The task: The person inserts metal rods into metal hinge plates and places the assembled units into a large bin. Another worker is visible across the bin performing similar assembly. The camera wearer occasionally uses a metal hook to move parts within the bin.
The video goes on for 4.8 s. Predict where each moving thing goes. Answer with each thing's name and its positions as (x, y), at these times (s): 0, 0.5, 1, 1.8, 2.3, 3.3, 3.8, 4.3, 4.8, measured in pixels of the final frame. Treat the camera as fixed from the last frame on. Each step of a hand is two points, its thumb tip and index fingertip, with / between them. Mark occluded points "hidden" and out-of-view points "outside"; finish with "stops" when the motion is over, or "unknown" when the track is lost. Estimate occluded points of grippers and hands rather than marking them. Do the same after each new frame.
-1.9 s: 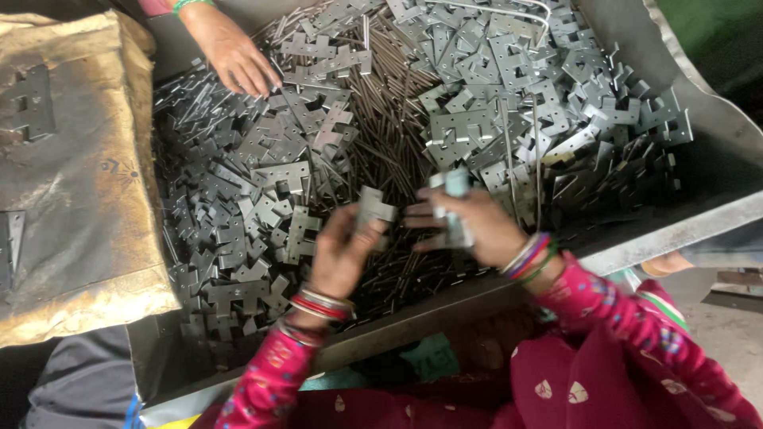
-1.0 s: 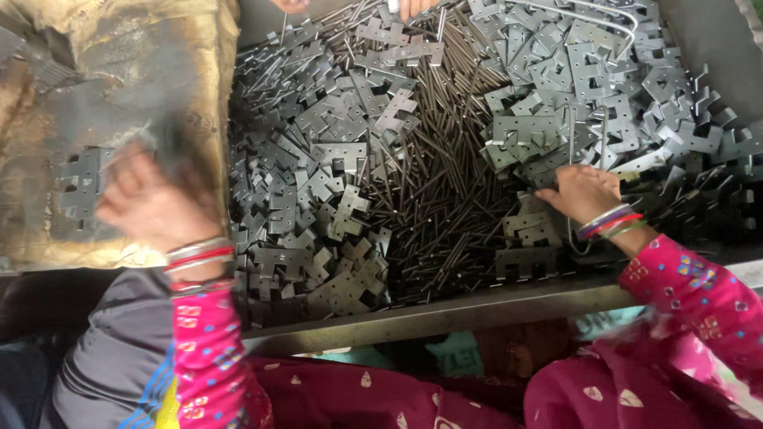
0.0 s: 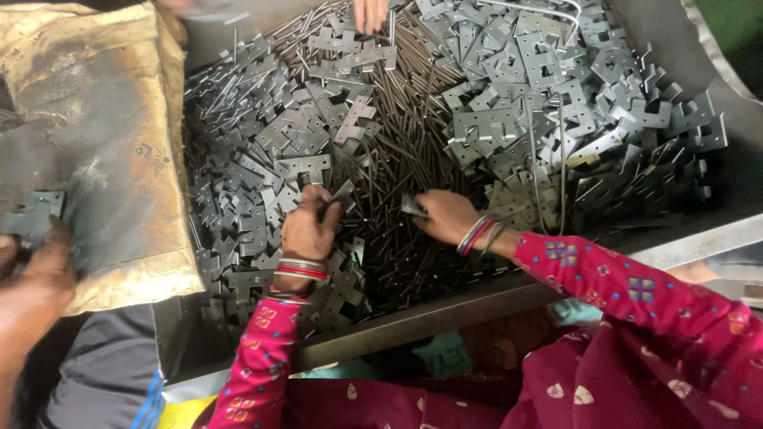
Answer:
notched steel hinge plate: (340, 198) (341, 198) (353, 202) (59, 229) hidden hidden hidden hidden hidden
notched steel hinge plate: (414, 206) (489, 179) (357, 197) (75, 227) hidden hidden hidden hidden hidden
notched steel hinge plate: hidden hidden hidden (481, 188) (464, 176) (407, 214) (385, 193) (71, 197) (92, 224)
notched steel hinge plate: hidden hidden hidden hidden hidden (401, 225) (381, 198) (64, 202) (80, 227)
notched steel hinge plate: hidden hidden hidden hidden hidden hidden hidden (484, 135) (569, 139)
left hand: (336, 205)/(326, 198) (330, 195)/(333, 186) (348, 220)/(343, 193) (268, 196)/(248, 188) (308, 197)/(296, 184) (415, 234)/(397, 206) (368, 215)/(371, 194) (64, 225)/(55, 216) (293, 200)/(288, 189)
right hand: (416, 222)/(421, 211) (466, 163)/(457, 169) (475, 221)/(471, 214) (503, 172)/(500, 161) (448, 185)/(449, 185) (403, 205)/(402, 198) (450, 133)/(464, 113) (527, 115)/(523, 108) (570, 132)/(542, 130)

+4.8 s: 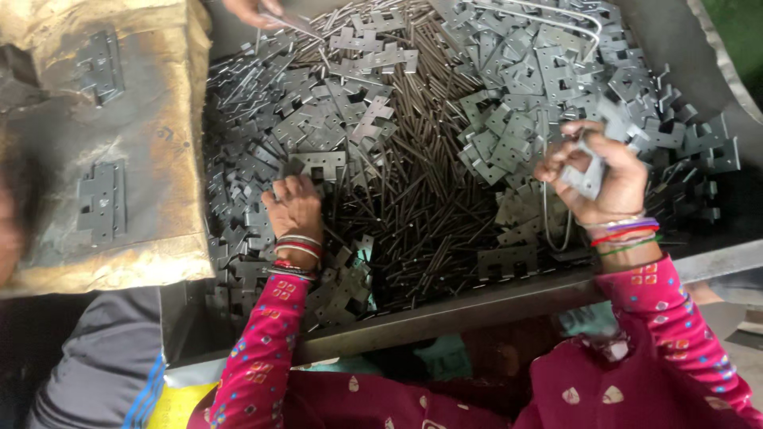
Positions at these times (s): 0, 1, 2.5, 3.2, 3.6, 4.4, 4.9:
notched steel hinge plate: (596, 149) (486, 178) (101, 208) (101, 208) (101, 208) (101, 208) hidden
notched steel hinge plate: (290, 173) (326, 181) (87, 218) (87, 218) (87, 218) (87, 218) hidden
notched steel hinge plate: hidden hidden (464, 159) (473, 165) (404, 197) (408, 198) (31, 174)
notched steel hinge plate: hidden hidden hidden hidden (335, 175) (400, 207) (27, 180)
left hand: (305, 195)/(301, 183) (310, 170)/(324, 164) (254, 180)/(249, 165) (323, 192)/(326, 179) (259, 156)/(308, 161) (397, 215)/(396, 200) (39, 215)/(33, 200)
right hand: (592, 144)/(563, 140) (469, 153)/(458, 158) (474, 159)/(473, 153) (470, 174)/(456, 148) (411, 195)/(409, 189) (414, 220)/(426, 185) (501, 174)/(505, 155)

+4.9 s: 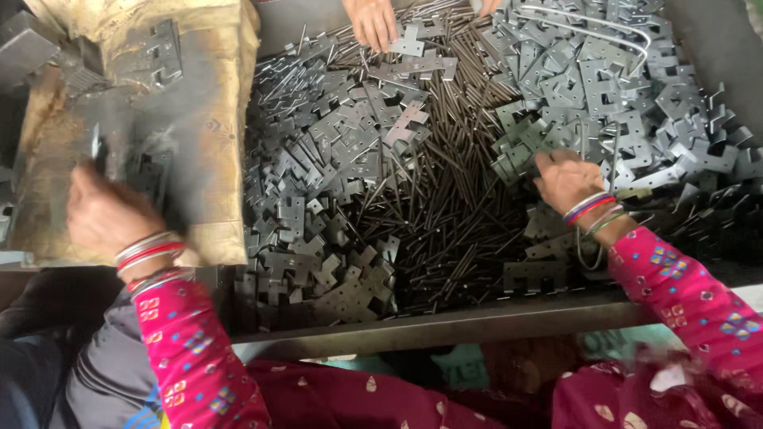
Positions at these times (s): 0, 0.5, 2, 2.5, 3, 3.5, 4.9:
notched steel hinge plate: (99, 149) (107, 200) hidden hidden hidden hidden hidden
notched steel hinge plate: (95, 154) (94, 202) hidden hidden hidden hidden hidden
notched steel hinge plate: hidden (526, 152) (464, 201) (225, 119) (144, 188) (144, 188) hidden
notched steel hinge plate: hidden hidden (419, 202) (221, 125) (131, 192) (131, 192) hidden
notched steel hinge plate: hidden hidden hidden hidden (526, 131) (607, 109) (424, 211)
left hand: (101, 188)/(97, 173) (284, 151)/(274, 146) (428, 202)/(418, 186) (225, 159)/(213, 142) (300, 166)/(284, 153) (382, 215)/(364, 197) (410, 220)/(421, 194)
right hand: (538, 184)/(544, 164) (553, 145)/(547, 126) (458, 189)/(448, 190) (531, 148)/(555, 140) (523, 139)/(539, 137) (613, 123)/(604, 104) (449, 219)/(458, 194)

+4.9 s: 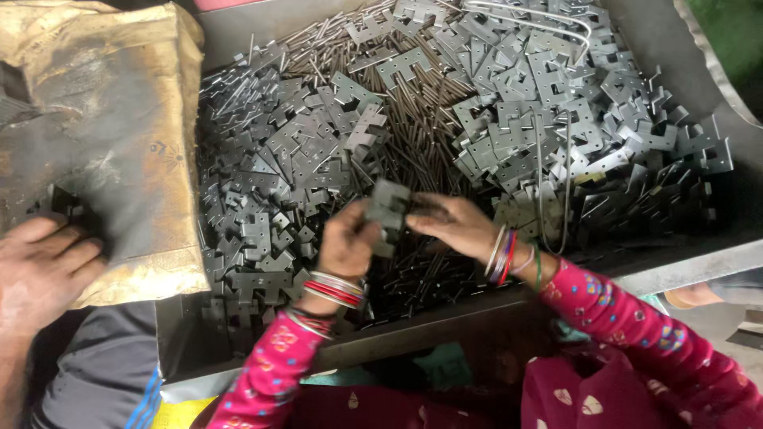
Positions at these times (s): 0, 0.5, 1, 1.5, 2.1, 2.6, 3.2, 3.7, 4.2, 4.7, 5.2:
notched steel hinge plate: (392, 214) (101, 193) (99, 211) hidden hidden hidden hidden hidden hidden hidden hidden
notched steel hinge plate: (383, 220) (95, 197) (84, 218) hidden hidden hidden hidden hidden hidden hidden hidden
notched steel hinge plate: hidden hidden hidden hidden (317, 200) (343, 195) (358, 189) (397, 212) (215, 138) (81, 222) (81, 222)
notched steel hinge plate: hidden hidden hidden hidden (526, 164) (465, 195) (495, 184) (404, 207) (220, 132) (97, 216) (97, 216)
notched steel hinge plate: hidden hidden hidden hidden hidden hidden hidden hidden (485, 163) (489, 161) (488, 189)
left hand: (376, 226)/(384, 199) (86, 205)/(65, 192) (284, 221)/(274, 220) (295, 221)/(259, 208) (308, 182)/(322, 185) (312, 180)/(333, 196) (347, 188)/(351, 175) (389, 221)/(392, 196) (209, 177)/(206, 161) (232, 188)/(216, 178) (289, 238)/(276, 223)
right hand: (415, 221)/(423, 195) (484, 174)/(490, 154) (472, 176)/(473, 167) (478, 171)/(473, 159) (548, 111)/(508, 135) (461, 217)/(473, 203) (484, 164)/(467, 166) (469, 187)/(483, 165) (508, 154)/(498, 133) (527, 161)/(518, 134) (472, 199)/(457, 184)

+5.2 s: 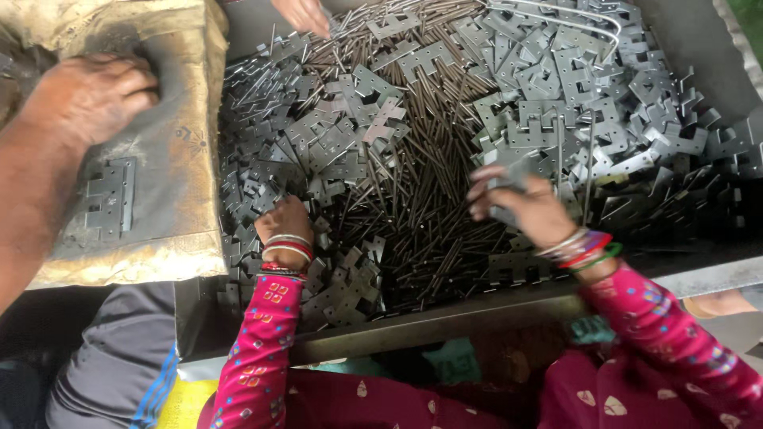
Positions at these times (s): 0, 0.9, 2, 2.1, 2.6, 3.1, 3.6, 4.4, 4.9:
notched steel hinge plate: (507, 185) (527, 175) (196, 121) (125, 145) (134, 192) (134, 192) (134, 192) hidden hidden
notched steel hinge plate: hidden (379, 206) (192, 127) (121, 149) (120, 196) (120, 196) (120, 196) hidden hidden
notched steel hinge plate: hidden hidden hidden hidden (463, 190) (524, 174) (391, 249) (415, 202) (125, 171)
notched steel hinge plate: hidden hidden hidden hidden hidden hidden (347, 170) (407, 206) (119, 174)
left hand: (303, 227)/(291, 211) (370, 205)/(369, 189) (201, 159)/(189, 158) (140, 187)/(125, 160) (319, 218)/(303, 212) (313, 195)/(301, 207) (325, 173)/(319, 173) (402, 224)/(402, 197) (116, 185)/(105, 178)
right hand: (490, 195)/(476, 179) (518, 159)/(505, 162) (509, 184)/(507, 164) (509, 178)/(504, 161) (476, 181)/(470, 185) (518, 173)/(502, 167) (410, 250)/(399, 244) (425, 232)/(430, 200) (486, 184)/(489, 165)

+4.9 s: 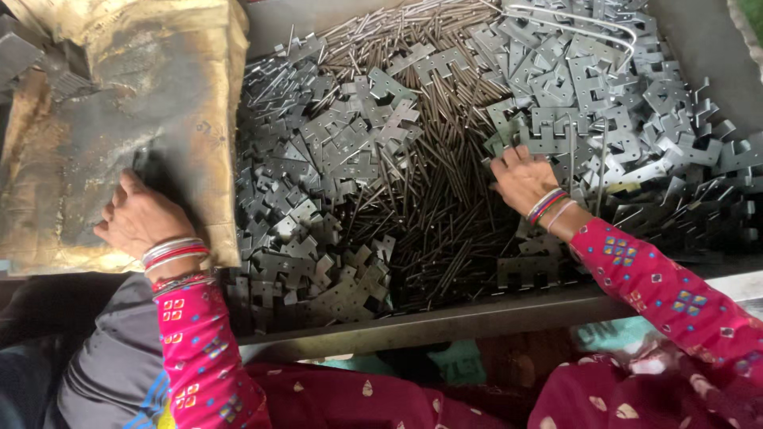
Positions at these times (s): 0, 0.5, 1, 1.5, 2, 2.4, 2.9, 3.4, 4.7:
notched steel hinge plate: hidden (502, 173) (455, 216) (453, 188) (457, 212) (245, 118) (156, 185) hidden hidden
notched steel hinge plate: hidden hidden hidden (364, 173) (437, 216) (241, 123) (143, 182) hidden hidden
notched steel hinge plate: hidden hidden hidden hidden hidden hidden (473, 169) (540, 175) (394, 183)
notched steel hinge plate: hidden hidden hidden hidden hidden hidden hidden (343, 190) (388, 190)
left hand: (136, 178)/(126, 172) (335, 216)/(330, 219) (349, 226)/(329, 206) (334, 188)/(337, 161) (448, 228)/(434, 196) (241, 166)/(236, 153) (314, 192)/(306, 176) (357, 197)/(350, 198) (380, 210)/(376, 181)
right hand: (497, 191)/(501, 171) (533, 154)/(531, 150) (442, 233)/(449, 221) (442, 209)/(446, 202) (453, 197)/(446, 196) (494, 186)/(502, 163) (486, 171)/(482, 170) (530, 171)/(507, 166) (472, 192)/(487, 176)

